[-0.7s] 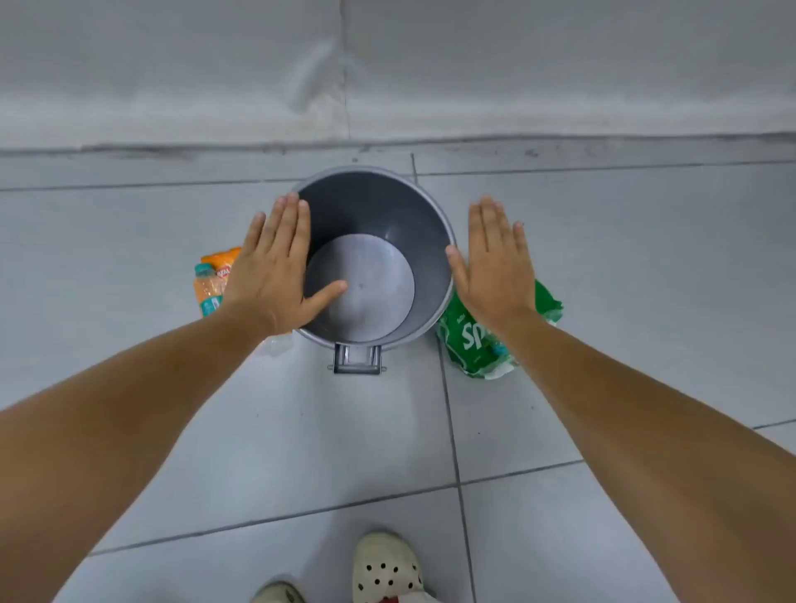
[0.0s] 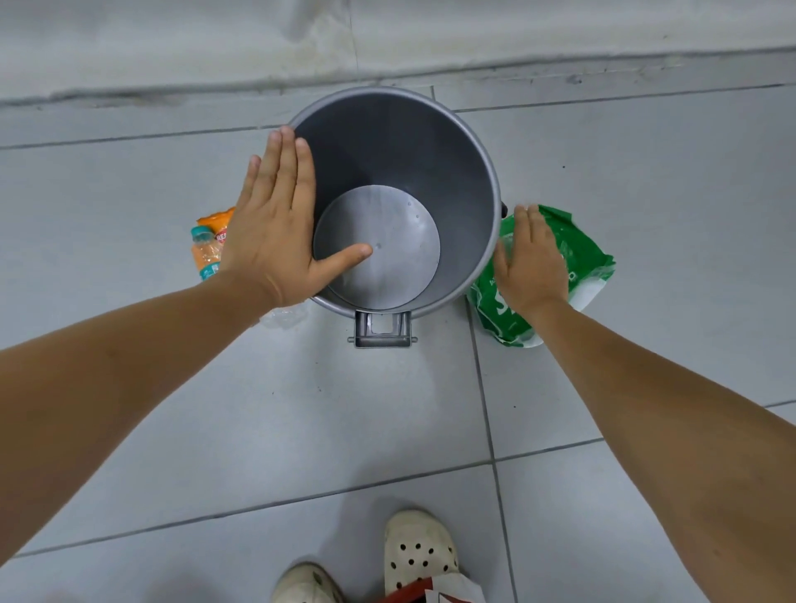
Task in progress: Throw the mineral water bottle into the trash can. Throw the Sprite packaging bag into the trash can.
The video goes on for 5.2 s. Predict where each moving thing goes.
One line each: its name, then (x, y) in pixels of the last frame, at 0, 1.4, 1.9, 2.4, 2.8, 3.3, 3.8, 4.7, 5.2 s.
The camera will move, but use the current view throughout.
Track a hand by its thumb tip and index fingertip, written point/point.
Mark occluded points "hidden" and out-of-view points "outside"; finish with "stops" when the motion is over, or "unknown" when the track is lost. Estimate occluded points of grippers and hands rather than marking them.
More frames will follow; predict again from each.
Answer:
clear water bottle with teal label: hidden (396, 209) (371, 210) (371, 210) (371, 210) hidden hidden hidden hidden
green Sprite packaging bag: (547, 274) (547, 274) (547, 274) (548, 256) (540, 58) (393, 173) (367, 210) stops
left hand: (367, 239)/(301, 140) (369, 238)/(302, 141) (370, 239)/(303, 140) (370, 243)/(302, 140) (372, 245)/(295, 141) (375, 253)/(287, 142) (373, 252)/(289, 141) (243, 224)/(206, 194) (258, 303)/(234, 253)
right hand: (495, 236)/(522, 204) (401, 214)/(408, 162) (453, 318)/(501, 277) (507, 301)/(512, 273) (491, 202)/(496, 152) (417, 269)/(396, 261) (405, 206)/(447, 133) (403, 209)/(456, 137) (402, 210)/(453, 138)

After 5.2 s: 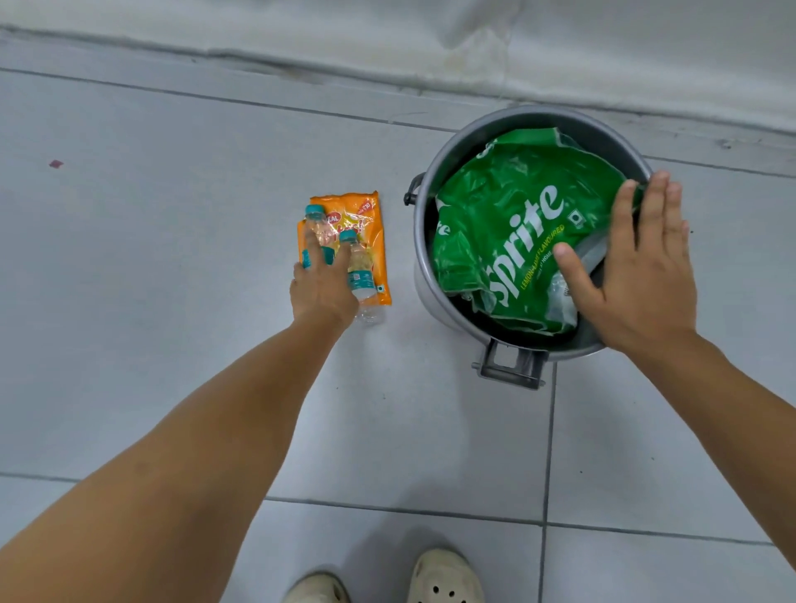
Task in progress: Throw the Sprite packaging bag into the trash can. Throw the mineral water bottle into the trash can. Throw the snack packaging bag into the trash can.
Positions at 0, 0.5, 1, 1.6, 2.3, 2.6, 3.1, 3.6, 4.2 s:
clear water bottle with teal label: (318, 249) (318, 214) (542, 219) (561, 264) (561, 264) (561, 264) (561, 264) (561, 264) hidden
clear water bottle with teal label: (359, 276) (359, 276) (359, 276) (376, 273) (521, 234) (549, 191) stops
orange snack bag: (345, 246) (345, 246) (345, 246) (345, 246) (345, 246) (345, 246) (368, 279) (510, 97) (598, 237)
left hand: (351, 294)/(342, 240) (335, 228)/(314, 195) (480, 219)/(433, 160) (391, 305)/(392, 285) (438, 207)/(384, 167) (391, 284)/(349, 234) (365, 330)/(380, 292) (428, 209)/(450, 170) (547, 312)/(539, 302)
right hand: (562, 243)/(635, 181) (562, 243)/(638, 182) (563, 242)/(639, 182) (563, 241)/(638, 181) (571, 237)/(640, 182) (572, 237)/(639, 183) (572, 237)/(637, 184) (592, 230)/(642, 178) (595, 232)/(643, 175)

